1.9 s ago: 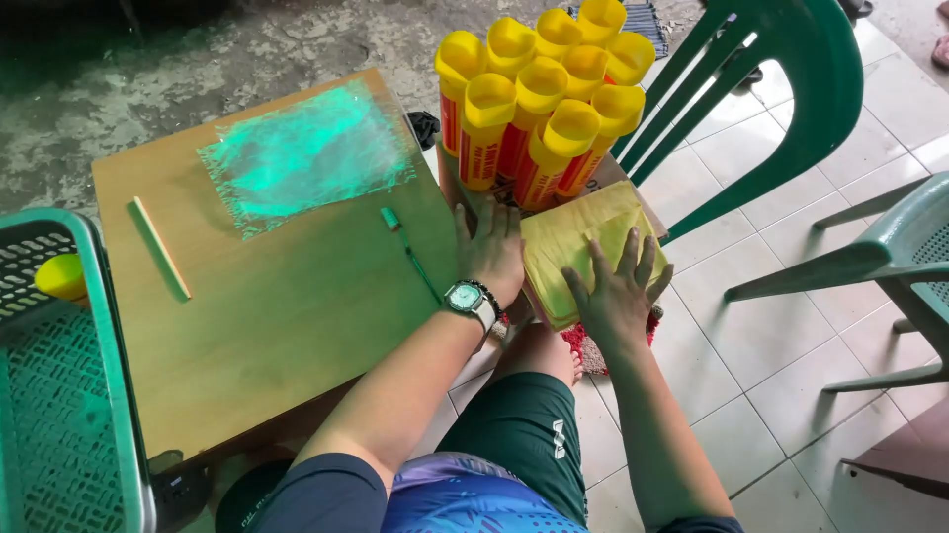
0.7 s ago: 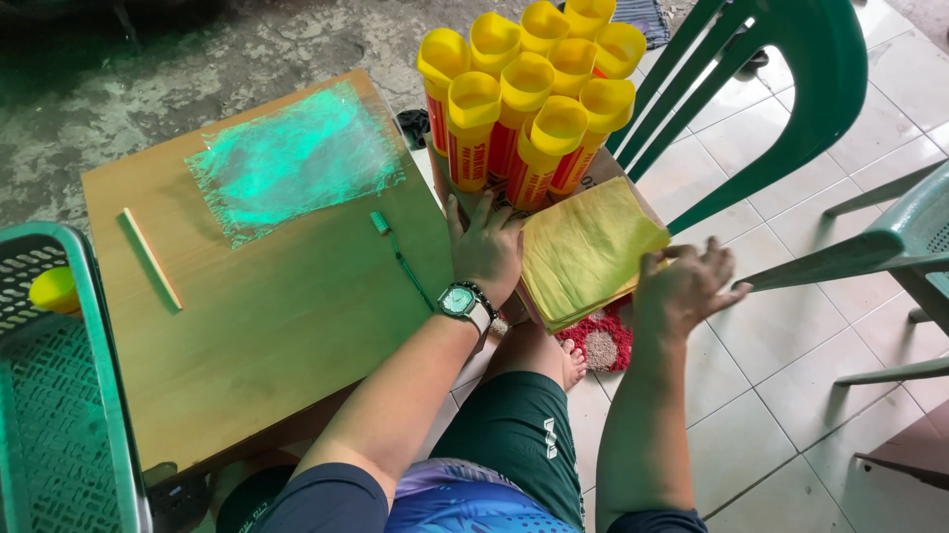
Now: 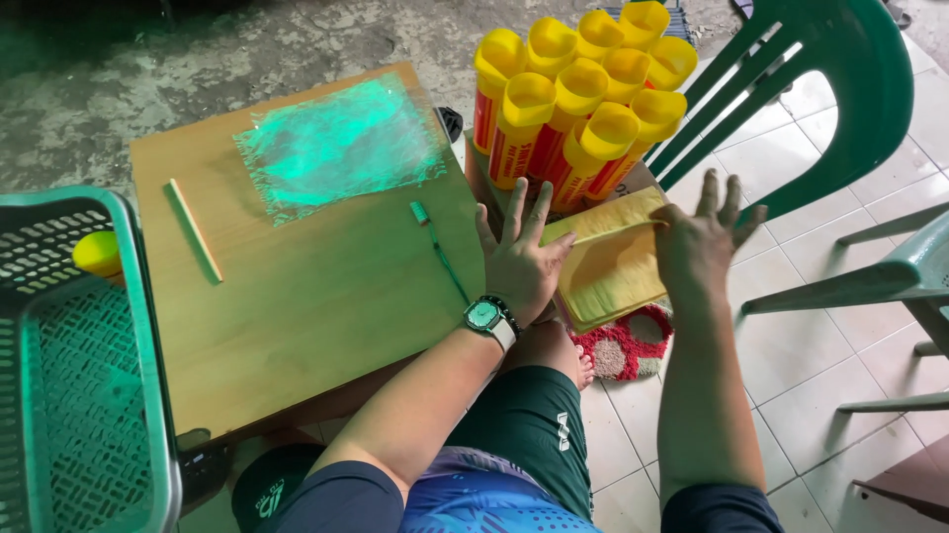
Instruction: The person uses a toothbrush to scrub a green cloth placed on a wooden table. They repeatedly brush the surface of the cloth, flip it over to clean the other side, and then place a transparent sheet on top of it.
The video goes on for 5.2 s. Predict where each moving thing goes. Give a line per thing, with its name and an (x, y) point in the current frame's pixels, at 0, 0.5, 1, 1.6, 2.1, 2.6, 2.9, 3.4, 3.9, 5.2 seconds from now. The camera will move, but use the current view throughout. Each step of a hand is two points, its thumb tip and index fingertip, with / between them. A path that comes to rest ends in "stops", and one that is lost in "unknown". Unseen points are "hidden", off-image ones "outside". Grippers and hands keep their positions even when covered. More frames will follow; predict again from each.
yellow-green cloth: (611, 255) (509, 248) (318, 311) (320, 303) (325, 300) (321, 302) (323, 302) stops
green toothbrush: (439, 250) (439, 250) (439, 250) (439, 250) (439, 250) (390, 274) (352, 321) (360, 245) (357, 232) (358, 270)
left hand: (574, 243)/(574, 238) (429, 233)/(434, 221) (275, 200)/(270, 201) (242, 319)/(236, 301) (266, 342)/(258, 328) (257, 342)/(254, 311) (261, 346)/(246, 307) (260, 349)/(249, 308) (260, 349)/(249, 307) (259, 318)/(262, 280)
right hand: (655, 228)/(653, 216) (561, 251)/(566, 252) (355, 346)/(361, 339) (376, 310)/(382, 283) (437, 265)/(444, 238) (412, 282)/(419, 271) (384, 316)/(384, 311) (388, 249)/(387, 241) (384, 235)/(385, 229) (396, 278)/(381, 266)

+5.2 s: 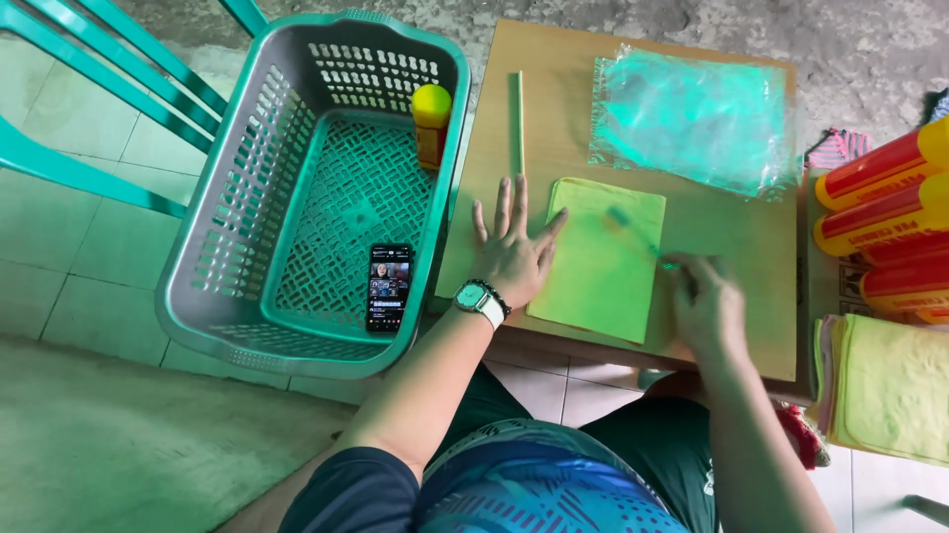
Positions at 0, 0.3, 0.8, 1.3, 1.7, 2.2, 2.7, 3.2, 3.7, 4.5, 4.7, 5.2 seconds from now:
green toothbrush: (655, 250) (664, 255) (651, 281) (639, 308) (624, 319) (653, 328) (674, 283) (685, 218) (621, 232) (707, 232) (646, 251) (706, 233)
left hand: (550, 242)/(570, 211) (549, 258)/(562, 224) (555, 266)/(560, 227) (553, 272)/(572, 241) (551, 289)/(561, 243) (547, 287)/(557, 245) (547, 289)/(557, 245) (543, 290)/(552, 245) (553, 249)/(556, 210) stops
right hand: (676, 276)/(668, 257) (686, 282)/(679, 264) (671, 308)/(663, 288) (661, 334)/(655, 318) (651, 343)/(642, 326) (670, 350)/(663, 338) (688, 310)/(680, 292) (695, 243)/(691, 225) (637, 245)/(632, 234) (720, 261)/(715, 243) (666, 278)/(659, 259) (725, 268)/(717, 248)

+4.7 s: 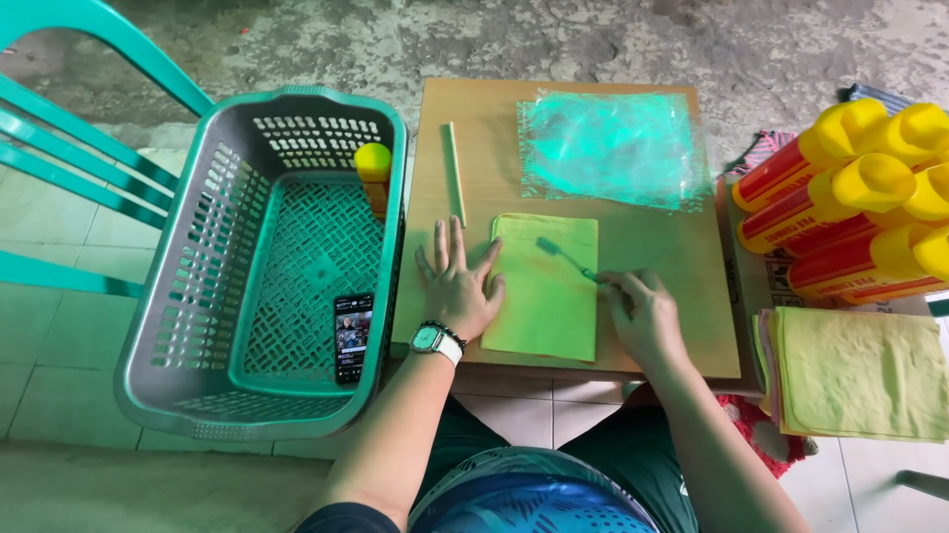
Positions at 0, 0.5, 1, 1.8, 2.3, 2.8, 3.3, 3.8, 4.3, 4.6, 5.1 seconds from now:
green toothbrush: (586, 272) (630, 250) (571, 262) (601, 233) (600, 278) (604, 319) (610, 371) (692, 259) (697, 264) (710, 286) (710, 286)
left hand: (500, 278)/(501, 242) (498, 281)/(501, 244) (496, 283)/(500, 242) (496, 282)/(499, 242) (501, 302)/(505, 262) (494, 313)/(491, 271) (492, 314)/(491, 273) (481, 315)/(486, 286) (479, 315)/(487, 290) (486, 328)/(483, 308) (491, 339)/(480, 331)
right hand: (610, 295)/(601, 278) (662, 278)/(652, 261) (601, 278)/(590, 264) (620, 250)/(613, 238) (615, 291)/(610, 280) (623, 325)/(615, 314) (628, 365)/(620, 354) (697, 276)/(698, 261) (697, 285)/(703, 266) (585, 244)/(582, 218) (508, 212)/(507, 209)

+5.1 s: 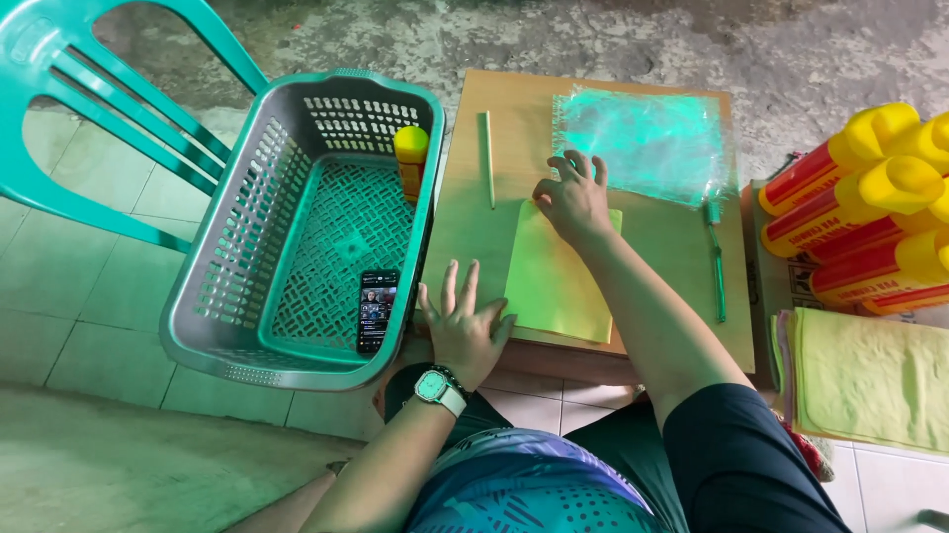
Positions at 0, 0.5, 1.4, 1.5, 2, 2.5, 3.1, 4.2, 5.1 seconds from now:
yellow-green cloth: (564, 274) (564, 266) (602, 272) (604, 275) (612, 280) stops
green toothbrush: (718, 261) (718, 261) (718, 261) (718, 261) (718, 261) (718, 261) (771, 248) (715, 202) (749, 304)
left hand: (515, 315)/(505, 307) (512, 318)/(507, 302) (709, 332)/(694, 334) (717, 341)/(704, 338) (577, 265)/(583, 246) (527, 255)/(529, 234) (530, 242)/(523, 221) (526, 201)/(520, 203) (519, 293)/(513, 290)
right hand: (539, 201)/(539, 198) (561, 189)/(565, 184) (705, 210)/(710, 209) (711, 213)/(712, 214) (723, 263)/(728, 254) (713, 262)/(728, 254) (741, 266)/(748, 262) (710, 225)/(718, 229) (713, 326)/(732, 328)

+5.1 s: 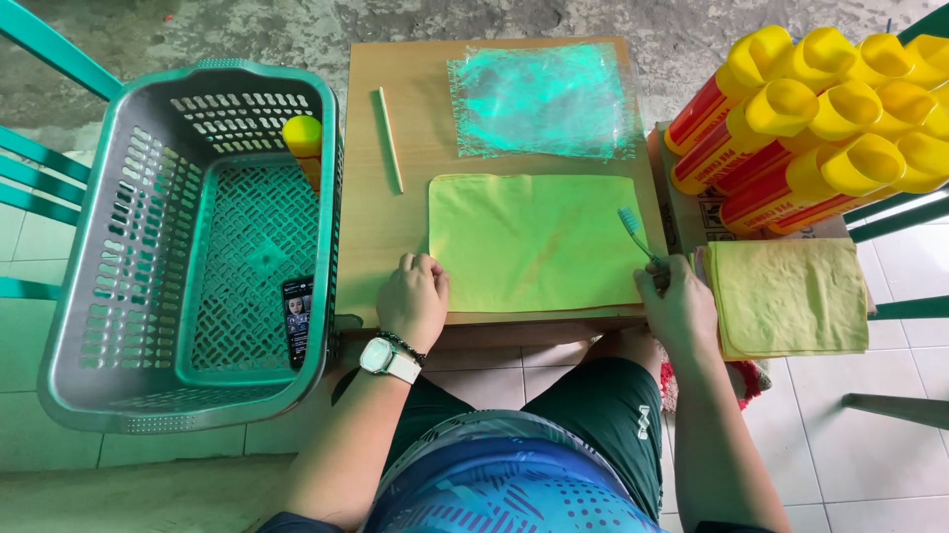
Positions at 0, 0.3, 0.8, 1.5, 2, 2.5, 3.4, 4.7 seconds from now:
yellow-green cloth: (537, 243) (537, 240) (536, 243) (539, 248) (555, 262) (530, 238) stops
green toothbrush: (649, 255) (649, 257) (641, 262) (633, 166) (719, 153) (627, 161) (622, 212) (529, 214)
left hand: (442, 278)/(436, 276) (434, 283)/(429, 269) (430, 287)/(434, 276) (440, 194)/(437, 191) (413, 231)/(414, 228) (419, 196)/(414, 180) (441, 263)/(427, 258) (433, 217)/(439, 174)
right hand: (635, 277)/(653, 275) (636, 287)/(645, 277) (635, 296)/(643, 287) (629, 191)/(635, 185) (698, 212)/(701, 201) (632, 201)/(640, 197) (621, 245)/(624, 233) (554, 237)/(552, 218)

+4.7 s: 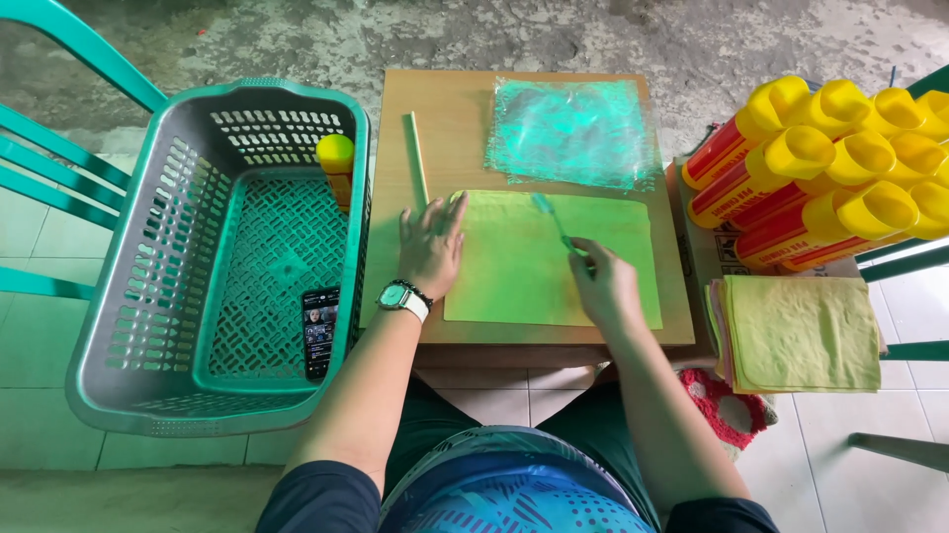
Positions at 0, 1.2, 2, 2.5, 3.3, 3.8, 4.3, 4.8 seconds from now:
green toothbrush: (565, 237) (510, 248) (505, 269) (672, 280) (679, 294) (552, 299) (595, 310) (646, 345)
left hand: (456, 234)/(465, 193) (461, 241)/(470, 212) (465, 259)/(470, 227) (465, 265)/(468, 224) (462, 281)/(466, 244) stops
right hand: (574, 259)/(573, 241) (531, 278)/(514, 256) (531, 304)/(511, 277) (677, 316)/(677, 279) (680, 340)/(677, 298) (571, 335)/(556, 305) (612, 369)/(597, 320) (658, 394)/(651, 353)

